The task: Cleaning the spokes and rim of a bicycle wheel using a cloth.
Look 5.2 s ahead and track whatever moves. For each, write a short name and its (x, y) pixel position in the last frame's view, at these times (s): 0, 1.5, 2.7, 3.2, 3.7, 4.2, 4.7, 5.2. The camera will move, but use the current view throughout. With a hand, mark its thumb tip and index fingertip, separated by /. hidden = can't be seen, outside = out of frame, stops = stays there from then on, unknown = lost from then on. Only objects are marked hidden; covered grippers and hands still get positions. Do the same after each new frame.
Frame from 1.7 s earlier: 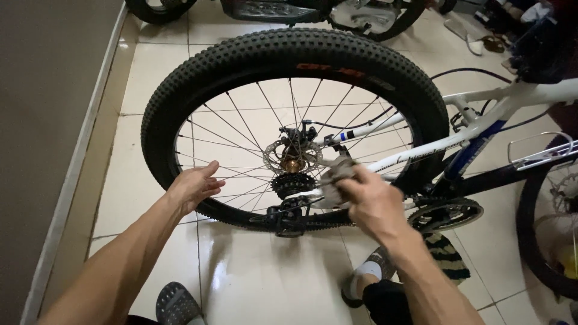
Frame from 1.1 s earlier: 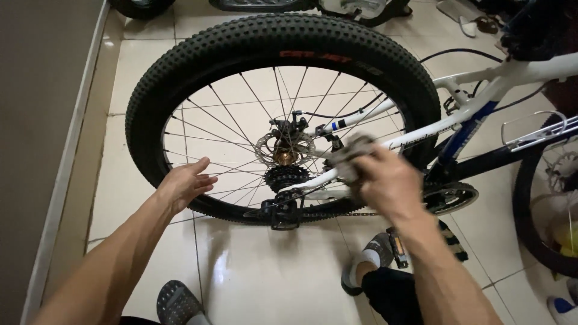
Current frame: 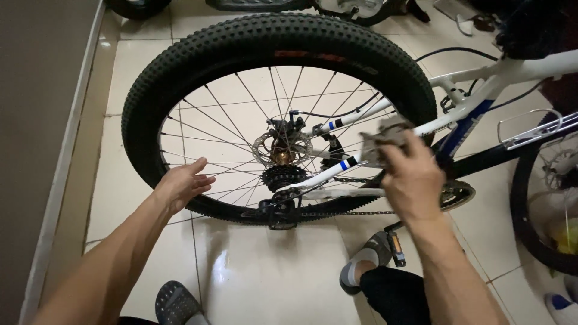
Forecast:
grey-brown cleaning cloth: (384, 141) (395, 140) (417, 126) (315, 171) (414, 128) (310, 174) (292, 257) (258, 244)
left hand: (203, 156)/(196, 168) (202, 157)/(197, 169) (201, 159)/(202, 168) (203, 153)/(199, 163) (204, 153)/(200, 164) (203, 153)/(201, 164) (201, 151)/(194, 162) (192, 149)/(195, 155)
right hand: (392, 157)/(380, 147) (401, 159)/(392, 148) (420, 144)/(411, 127) (338, 182)/(323, 183) (412, 144)/(410, 145) (323, 185)/(313, 187) (299, 258)/(294, 256) (262, 225)/(271, 226)

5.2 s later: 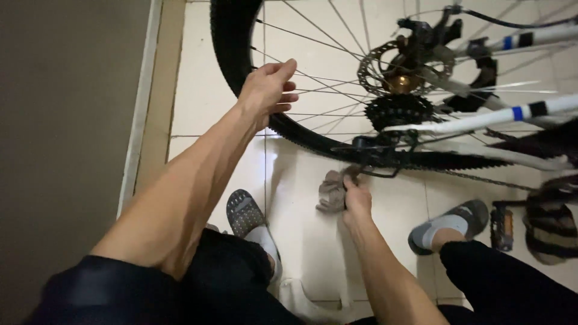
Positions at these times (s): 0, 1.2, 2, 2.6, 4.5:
grey-brown cleaning cloth: (333, 191) (326, 153) (347, 147) (345, 151) (317, 146)
left hand: (291, 61)/(288, 71) (292, 74)/(298, 79) stops
right hand: (344, 174)/(351, 175) (326, 156)/(330, 152) (335, 159)/(344, 136) (342, 154)/(346, 152) (313, 157)/(311, 148)

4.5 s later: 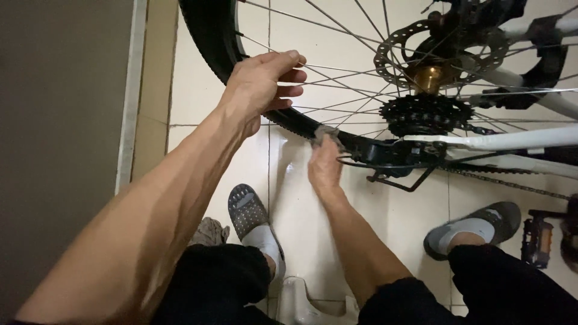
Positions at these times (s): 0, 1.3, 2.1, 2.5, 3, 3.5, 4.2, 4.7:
grey-brown cleaning cloth: (325, 137) (285, 113) outside outside outside (221, 19) (223, 16) (254, 107)
left hand: (292, 55)/(304, 65) (213, 3)/(205, 25) outside outside outside outside outside outside
right hand: (320, 149)/(318, 139) (291, 137)/(298, 117) unknown

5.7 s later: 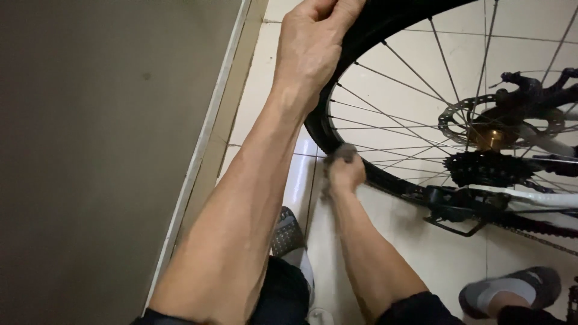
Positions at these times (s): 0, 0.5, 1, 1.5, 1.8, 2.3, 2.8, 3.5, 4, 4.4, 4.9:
grey-brown cleaning cloth: (341, 155) (318, 136) (374, 197) (345, 165) (323, 151) (329, 159) (311, 122) (414, 36) outside outside outside
left hand: outside/(363, 15) (356, 13)/(354, 33) (352, 21)/(351, 39) (355, 27)/(352, 44) (354, 25)/(352, 42) (358, 20)/(354, 38) (369, 6)/(368, 14) outside (407, 17)/outside (414, 17)/outside outside
right hand: (342, 159)/(344, 156) (336, 143)/(330, 144) (383, 199)/(388, 196) (339, 177)/(340, 174) (318, 159)/(321, 160) (330, 167)/(328, 165) (313, 122)/(312, 130) (438, 31)/(449, 15) outside outside outside

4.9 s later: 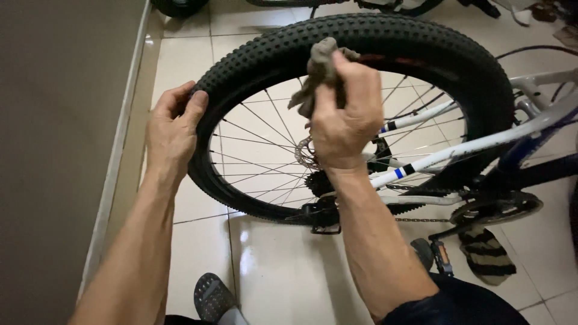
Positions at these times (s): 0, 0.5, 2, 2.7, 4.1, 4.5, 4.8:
grey-brown cleaning cloth: (321, 72) (447, 99) (405, 74) (370, 69) (244, 90) (212, 126) (243, 147)
left hand: (202, 99)/(196, 86) (200, 100)/(195, 87) (203, 92)/(198, 78) (205, 88)/(197, 76) (183, 85)/(183, 75) (185, 89)/(181, 77) (192, 89)/(184, 79)
right hand: (328, 76)/(331, 57) (462, 109)/(498, 93) (411, 80)/(407, 72) (367, 76)/(370, 69) (251, 99)/(244, 94) (209, 136)/(202, 133) (256, 138)/(254, 117)

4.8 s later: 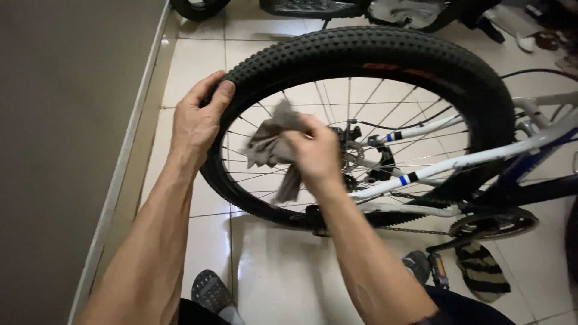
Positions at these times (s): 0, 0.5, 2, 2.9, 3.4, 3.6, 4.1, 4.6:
grey-brown cleaning cloth: (274, 142) (340, 90) (244, 199) (250, 191) (298, 216) (304, 230) (305, 227) (300, 244)
left hand: (234, 83)/(224, 72) (222, 78)/(222, 71) (229, 91)/(227, 73) (227, 102)/(229, 113) (221, 107)/(225, 121) (218, 107)/(224, 123) (230, 105)/(230, 111) (237, 103)/(232, 101)
right hand: (287, 134)/(287, 114) (333, 95)/(358, 75) (246, 204)/(243, 197) (250, 201)/(246, 192) (295, 229)/(294, 221) (306, 221)/(311, 224) (303, 220)/(304, 226) (329, 234)/(326, 226)

